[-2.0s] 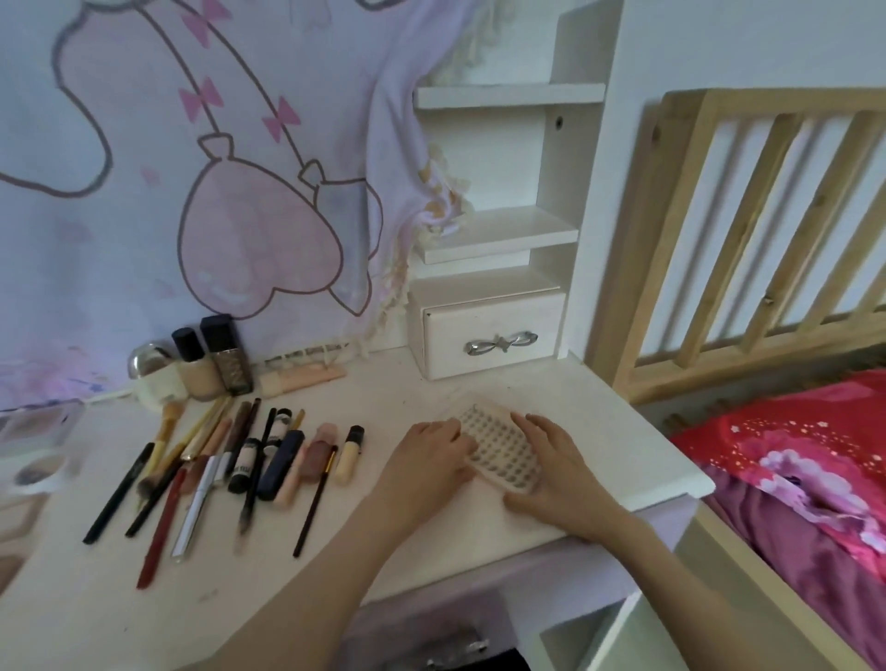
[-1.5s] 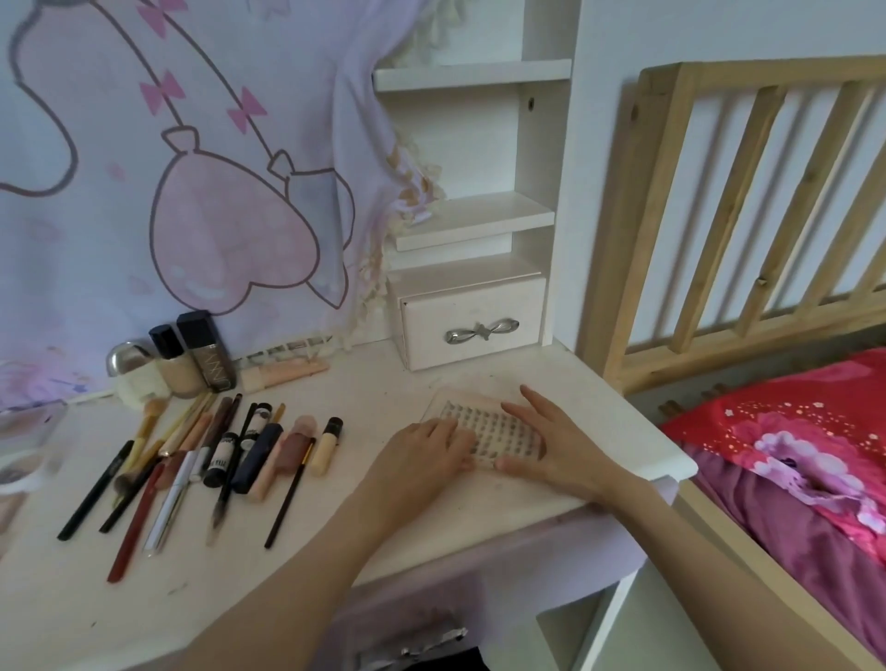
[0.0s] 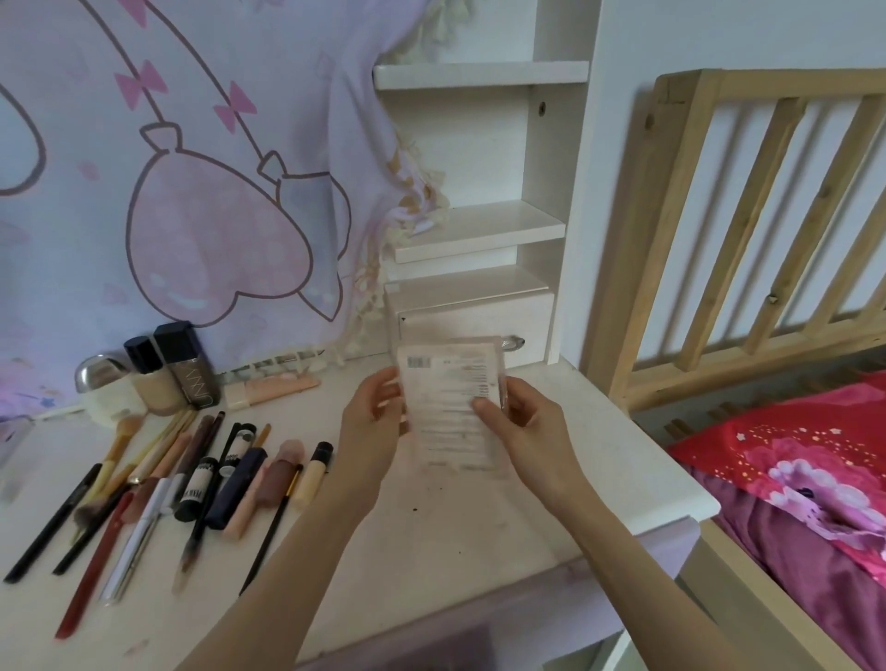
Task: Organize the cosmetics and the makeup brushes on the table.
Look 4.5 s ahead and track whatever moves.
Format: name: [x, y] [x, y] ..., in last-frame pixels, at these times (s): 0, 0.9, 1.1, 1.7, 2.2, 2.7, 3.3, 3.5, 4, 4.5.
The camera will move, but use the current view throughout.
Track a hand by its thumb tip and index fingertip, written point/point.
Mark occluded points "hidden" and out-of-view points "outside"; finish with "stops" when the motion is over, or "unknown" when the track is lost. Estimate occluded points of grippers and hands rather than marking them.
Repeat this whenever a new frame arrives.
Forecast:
clear false eyelash case: [454, 407] [454, 444] [457, 438] [441, 431] [428, 417] [421, 434] [513, 425] [517, 425] [519, 424] [509, 434]
left hand: [398, 398]/[405, 365] [445, 455]/[441, 427] [450, 457]/[445, 426] [442, 449]/[445, 422] [428, 438]/[432, 418] [421, 362]/[427, 356] [474, 348]/[481, 331] [461, 357]/[460, 334] [476, 374]/[472, 333] [230, 416]/[226, 362]
right hand: [474, 399]/[470, 394] [469, 450]/[486, 408] [466, 454]/[491, 408] [470, 446]/[489, 417] [454, 433]/[473, 407] [451, 457]/[444, 442] [545, 452]/[534, 427] [548, 453]/[537, 429] [542, 448]/[541, 423] [296, 418]/[297, 365]

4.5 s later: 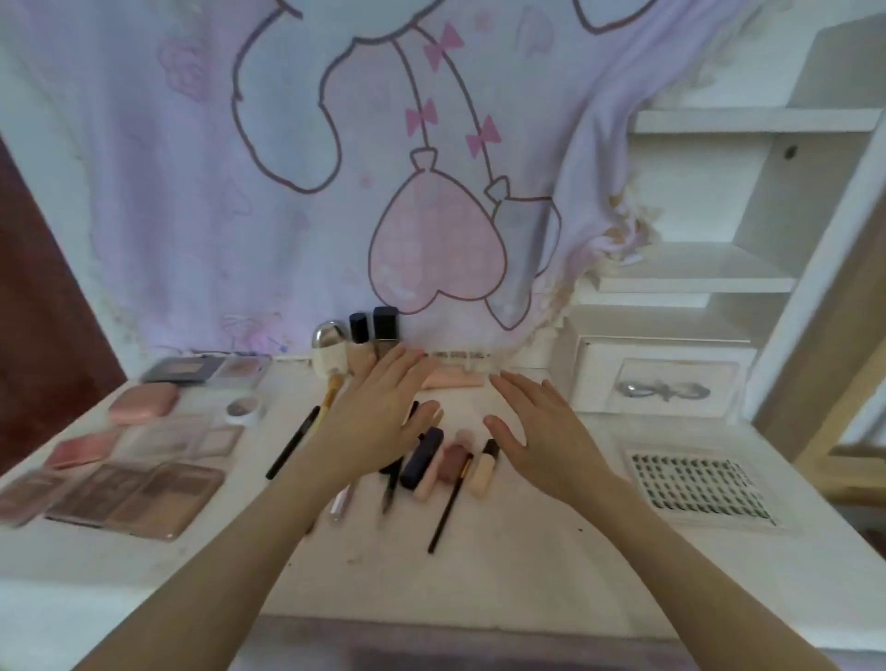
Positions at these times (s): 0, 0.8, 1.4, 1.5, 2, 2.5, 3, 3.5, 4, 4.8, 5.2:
black rectangular mirrored powder compact: [181, 369] [181, 369] [188, 370] [190, 368] [191, 365] [119, 286] [40, 278] [58, 300] [77, 313] [151, 342] [157, 352]
left hand: [433, 399]/[433, 352] [175, 376]/[195, 353] [196, 387]/[207, 359] [199, 389]/[213, 355] [199, 389]/[213, 354] [149, 299]/[125, 257] [68, 292]/[69, 269] [65, 308]/[118, 287] [82, 315]/[131, 307] [152, 321]/[171, 322] [171, 323]/[188, 325]
right hand: [483, 413]/[487, 367] [224, 361]/[226, 341] [229, 379]/[229, 370] [230, 381]/[231, 372] [231, 375]/[229, 372] [180, 348]/[190, 332] [107, 273]/[116, 270] [105, 296]/[133, 291] [115, 309]/[141, 308] [178, 365]/[180, 332] [184, 376]/[197, 346]

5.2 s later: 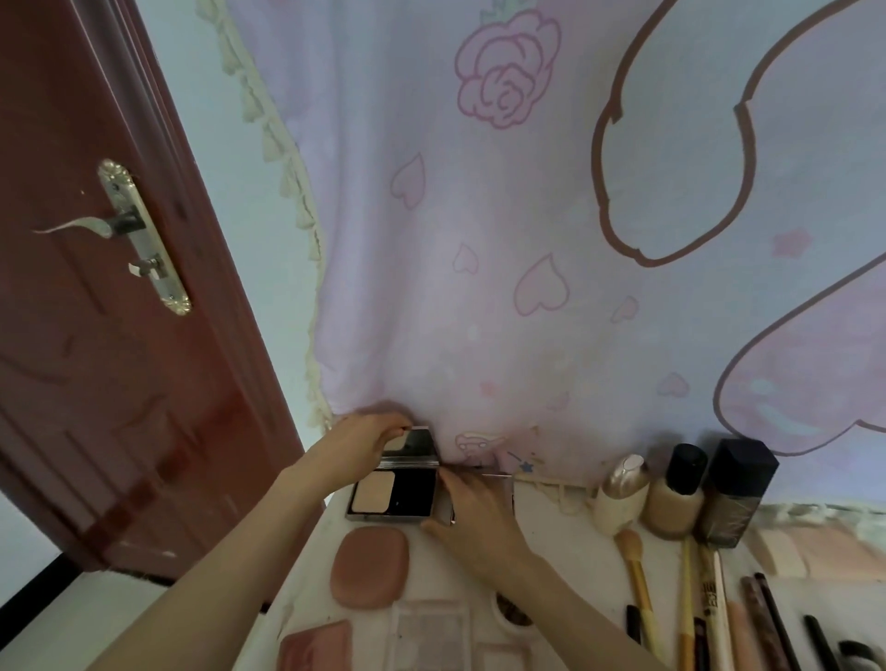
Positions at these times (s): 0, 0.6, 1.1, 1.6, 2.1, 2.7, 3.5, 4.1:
black rectangular mirrored powder compact: [395, 481] [403, 483] [404, 492] [405, 498] [404, 500] [387, 483] stops
square silver mirrored compact: [494, 493] [494, 493] [494, 493] [494, 493] [469, 502] [495, 482] [531, 513] [538, 530]
left hand: [396, 425]/[412, 424] [407, 426]/[409, 427] [363, 466]/[400, 435] [364, 464]/[403, 429] [372, 465]/[401, 426] [469, 549]/[442, 453] [559, 587]/[546, 442] [536, 571]/[559, 463]
right hand: [423, 509]/[427, 458] [425, 509]/[424, 472] [425, 523]/[417, 505] [433, 521]/[416, 508] [454, 509]/[440, 476] [471, 477]/[479, 467] [549, 501]/[500, 497] [561, 505]/[506, 512]

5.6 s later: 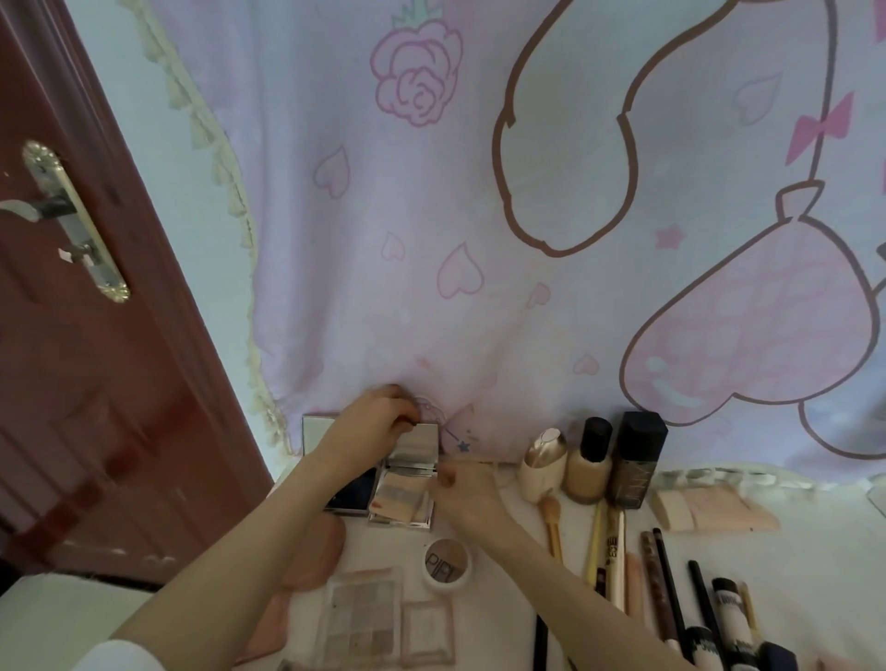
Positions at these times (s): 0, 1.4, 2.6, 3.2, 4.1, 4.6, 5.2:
round white concealer pot: [446, 564] [448, 575] [478, 533] [472, 542] [472, 555] [485, 538] [477, 534]
round clear lid with black lettering: [446, 560] [445, 570] [463, 529] [454, 535] [451, 535] [446, 481] [467, 479]
left hand: [405, 420]/[416, 420] [387, 438]/[416, 416] [481, 548]/[490, 503] [486, 540]/[487, 480] [461, 544]/[471, 502] [464, 489]/[444, 455] [469, 485]/[476, 436]
right hand: [429, 479]/[430, 496] [427, 534]/[436, 492] [486, 495]/[449, 514] [476, 513]/[443, 525] [478, 522]/[450, 538] [466, 551]/[491, 493] [480, 544]/[488, 478]

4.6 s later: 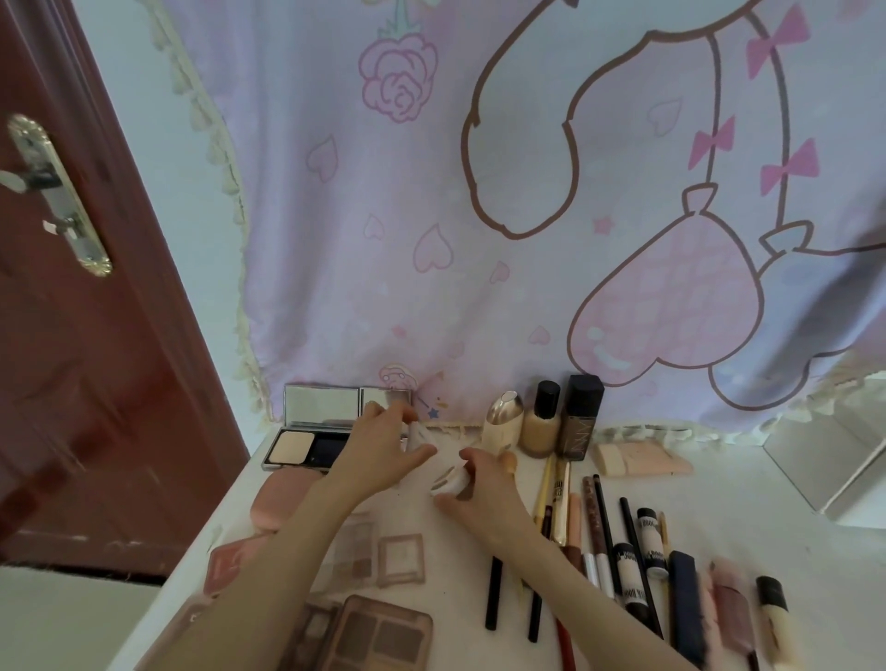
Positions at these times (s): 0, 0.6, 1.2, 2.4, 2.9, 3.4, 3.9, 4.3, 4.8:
round white concealer pot: [451, 481] [444, 482] [425, 470] hidden hidden hidden [424, 453] stops
round clear lid with black lettering: [418, 437] [437, 439] [433, 443] [433, 443] [433, 443] [433, 443] [434, 442] [460, 447] [461, 447]
small clear square highlighter case: [400, 559] [400, 559] [400, 559] [453, 471] [444, 478] [442, 502] [432, 509] [430, 499] [435, 491]
left hand: [434, 444]/[416, 417] [438, 444]/[445, 402] [389, 457]/[401, 427] [445, 471]/[451, 440] [458, 498]/[445, 451] [464, 526]/[462, 464] [455, 530]/[447, 479] [455, 514]/[441, 464] [458, 502]/[442, 464]
right hand: [435, 494]/[457, 449] [447, 491]/[455, 436] [432, 479]/[446, 429] [465, 470]/[462, 464] [472, 474]/[442, 456] [458, 489]/[432, 487] [474, 473]/[448, 456] [481, 483]/[458, 463] [462, 484]/[467, 465]

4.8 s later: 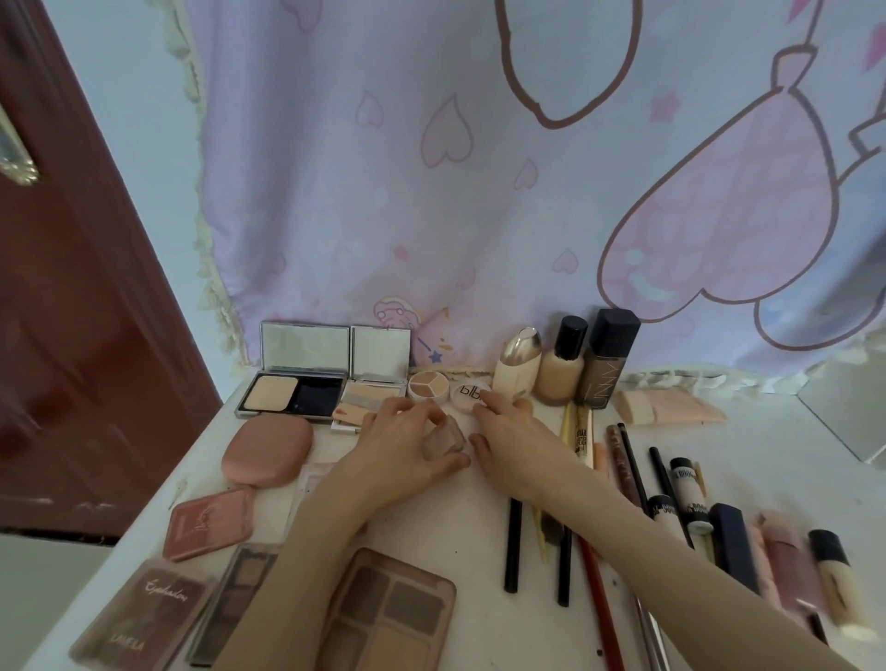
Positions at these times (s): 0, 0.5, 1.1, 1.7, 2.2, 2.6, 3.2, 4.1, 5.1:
small clear square highlighter case: [443, 439] [438, 407] [467, 434] [428, 434] [424, 426] [423, 429] [421, 432] [421, 432] hidden
rounded pink compact: [267, 450] [267, 450] [267, 450] [267, 450] [267, 450] [267, 450] [276, 450] [293, 489] [351, 486]
left hand: [467, 452]/[448, 411] [469, 439]/[450, 376] [459, 443]/[465, 391] [421, 371]/[438, 377] [432, 376]/[442, 375] [427, 370]/[435, 372] [286, 443]/[279, 402] [330, 491]/[302, 452] [395, 496]/[386, 397]
right hand: [472, 433]/[476, 413] [460, 409]/[429, 402] [475, 419]/[441, 423] [466, 436]/[456, 418] [437, 460]/[446, 416] [425, 476]/[439, 418] [370, 488]/[365, 434] [328, 591]/[330, 496] [394, 416]/[338, 439]

